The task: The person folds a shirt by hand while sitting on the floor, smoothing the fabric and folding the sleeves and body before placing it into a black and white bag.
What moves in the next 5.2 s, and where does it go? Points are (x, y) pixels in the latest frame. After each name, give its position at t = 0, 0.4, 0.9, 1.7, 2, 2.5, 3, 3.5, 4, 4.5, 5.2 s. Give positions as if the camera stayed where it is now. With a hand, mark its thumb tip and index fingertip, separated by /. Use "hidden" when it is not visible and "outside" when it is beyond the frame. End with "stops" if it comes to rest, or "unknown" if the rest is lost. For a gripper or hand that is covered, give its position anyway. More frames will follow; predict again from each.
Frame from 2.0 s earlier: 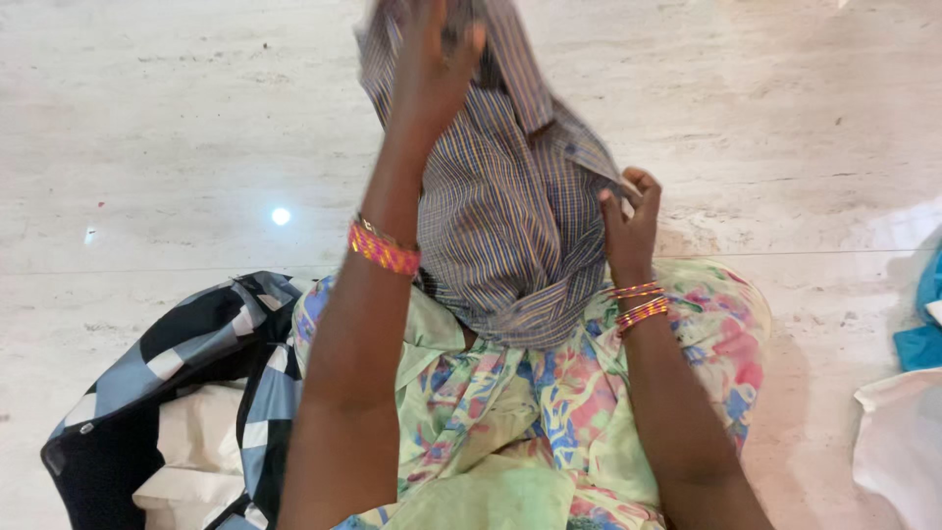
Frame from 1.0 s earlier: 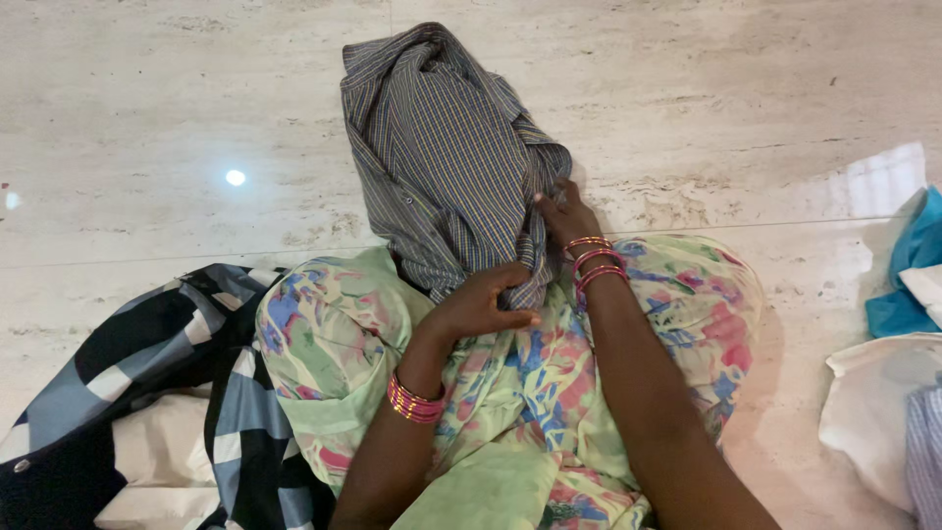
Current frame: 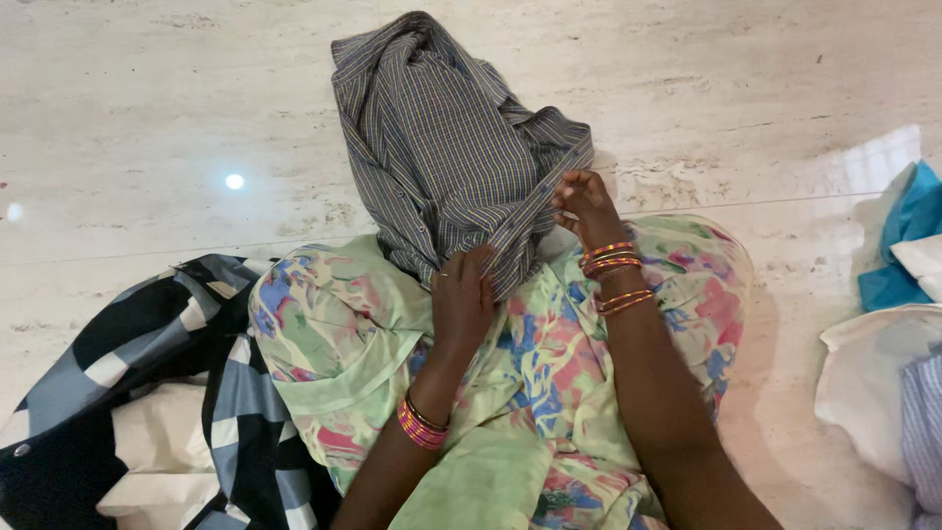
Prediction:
left hand: (486, 274)/(483, 244) (509, 282)/(514, 271) (425, 208)/(435, 206) (386, 170)/(382, 171) (364, 183)/(353, 180) (498, 245)/(504, 222) (496, 225)/(486, 222) (478, 209)/(470, 214) (486, 223)/(480, 209) (489, 223)/(487, 216) (494, 225)/(494, 222)
right hand: (564, 189)/(568, 178) (524, 217)/(521, 219) (541, 203)/(554, 187) (582, 179)/(584, 169) (579, 188)/(595, 168) (535, 200)/(556, 166) (508, 224)/(524, 181) (524, 216)/(526, 198) (508, 215)/(527, 194) (506, 220)/(526, 192) (523, 207)/(529, 198)

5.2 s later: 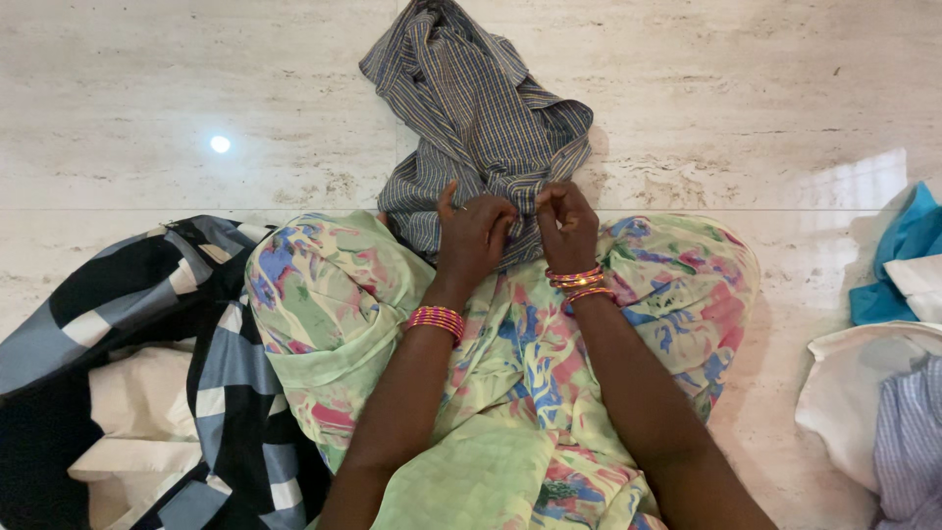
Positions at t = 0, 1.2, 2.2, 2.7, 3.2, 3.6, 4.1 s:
left hand: (509, 215)/(510, 212) (506, 212)/(501, 205) (499, 216)/(505, 181) (507, 216)/(510, 201) (514, 221)/(511, 203) (514, 220)/(513, 207) (530, 248)/(537, 240)
right hand: (539, 200)/(546, 192) (529, 206)/(543, 188) (513, 223)/(520, 203) (515, 224)/(522, 202) (522, 215)/(527, 205) (526, 218)/(530, 210) (538, 221)/(529, 222)

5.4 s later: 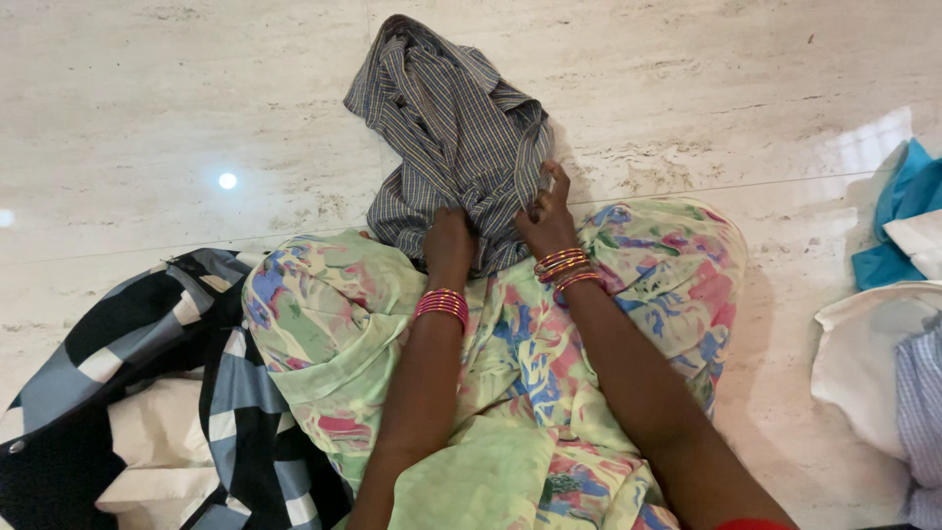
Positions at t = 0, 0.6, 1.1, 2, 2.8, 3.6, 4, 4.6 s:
gray striped button-up shirt: (453, 144) (467, 150) (459, 153) (453, 156) (448, 158) (441, 160) stops
left hand: (464, 229)/(461, 221) (450, 197)/(446, 193) (496, 218)/(491, 209) (501, 237)/(499, 227) (486, 219)/(485, 211) (493, 224)/(498, 198) (495, 232)/(495, 214) (493, 224)/(483, 213)
right hand: (517, 217)/(548, 168) (558, 183)/(568, 176) (524, 194)/(524, 189) (520, 208)/(513, 194) (505, 217)/(514, 198) (510, 227)/(516, 212) (512, 224)/(521, 212) (506, 218)/(520, 215)

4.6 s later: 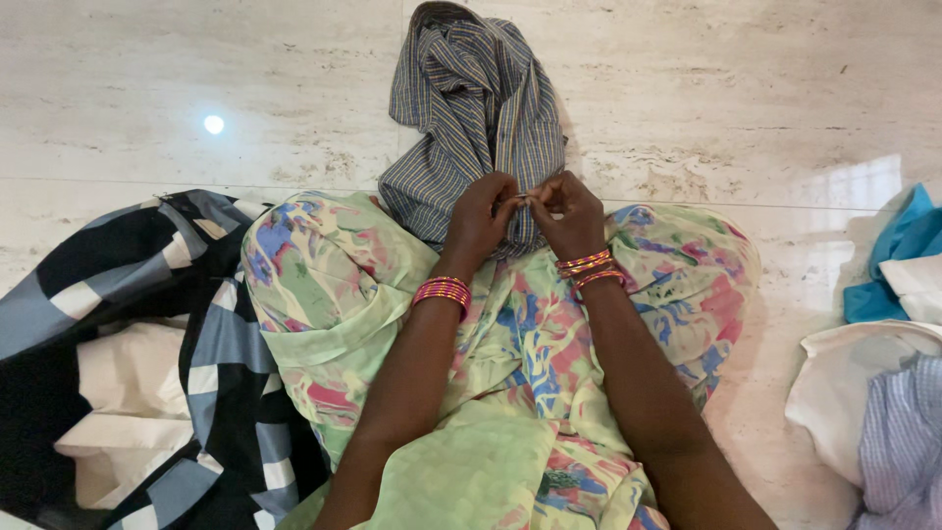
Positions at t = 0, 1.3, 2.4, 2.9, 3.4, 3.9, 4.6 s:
gray striped button-up shirt: (474, 127) (483, 124) (487, 137) (490, 147) (484, 141) (487, 158) (490, 146)
left hand: (518, 201)/(510, 188) (507, 210)/(513, 199) (504, 193)/(500, 168) (519, 191)/(515, 186) (516, 185)/(519, 176) (523, 194)/(519, 189) (519, 205)/(515, 196)
right hand: (532, 197)/(547, 196) (530, 212)/(537, 201) (543, 186)/(546, 179) (527, 192)/(533, 182) (527, 192)/(535, 183) (530, 191)/(528, 186) (526, 210)/(528, 198)

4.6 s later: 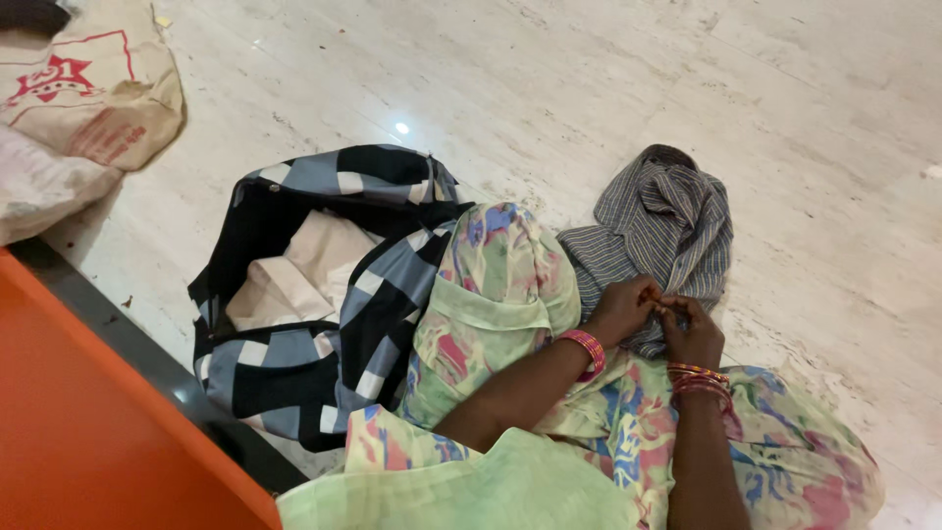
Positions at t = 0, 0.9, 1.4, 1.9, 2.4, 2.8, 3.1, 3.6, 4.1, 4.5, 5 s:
left hand: (653, 303)/(654, 295) (654, 302)/(648, 296) (649, 301)/(643, 298) (636, 287)/(632, 286) (637, 285)/(631, 274) (635, 287)/(628, 277) (640, 291)/(631, 281) (647, 290)/(639, 280) (637, 286)/(629, 272) (632, 283)/(621, 272) (640, 283)/(628, 272)
right hand: (662, 308)/(668, 300) (657, 310)/(668, 303) (655, 308)/(666, 302) (646, 305)/(661, 295) (648, 299)/(660, 291) (648, 303)/(659, 292) (649, 306)/(658, 296) (650, 304)/(659, 297) (644, 301)/(653, 293) stops

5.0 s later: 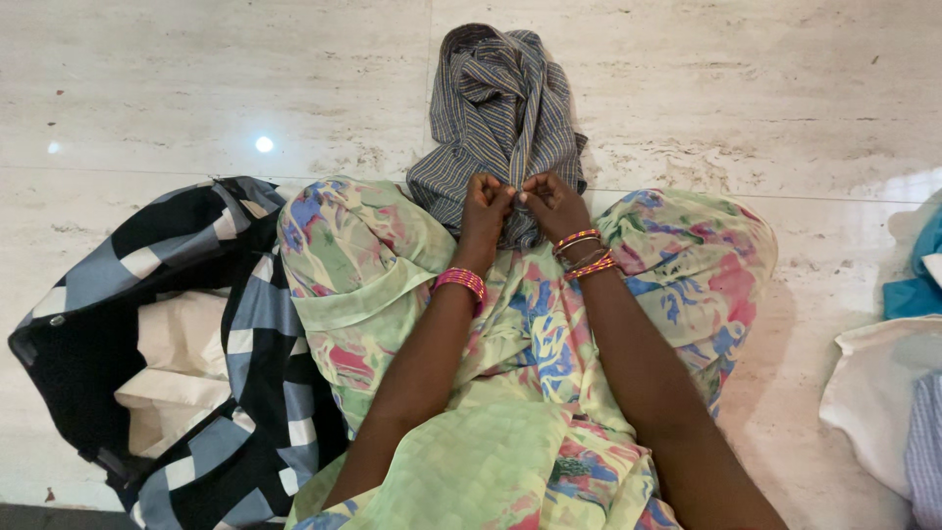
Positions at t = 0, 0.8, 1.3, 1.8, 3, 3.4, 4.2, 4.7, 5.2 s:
gray striped button-up shirt: (500, 130) (507, 138) stops
left hand: (512, 189)/(497, 185) (501, 190)/(493, 182) (501, 175)/(486, 171) (515, 170)/(510, 164) (518, 187)/(513, 180) (515, 190)/(510, 185) (511, 187)/(500, 184) stops
right hand: (522, 198)/(528, 189) (530, 191)/(547, 175) (539, 184)/(551, 167) (562, 174)/(555, 153) (535, 181)/(525, 180) (523, 190)/(527, 181) (519, 199)/(530, 191) stops

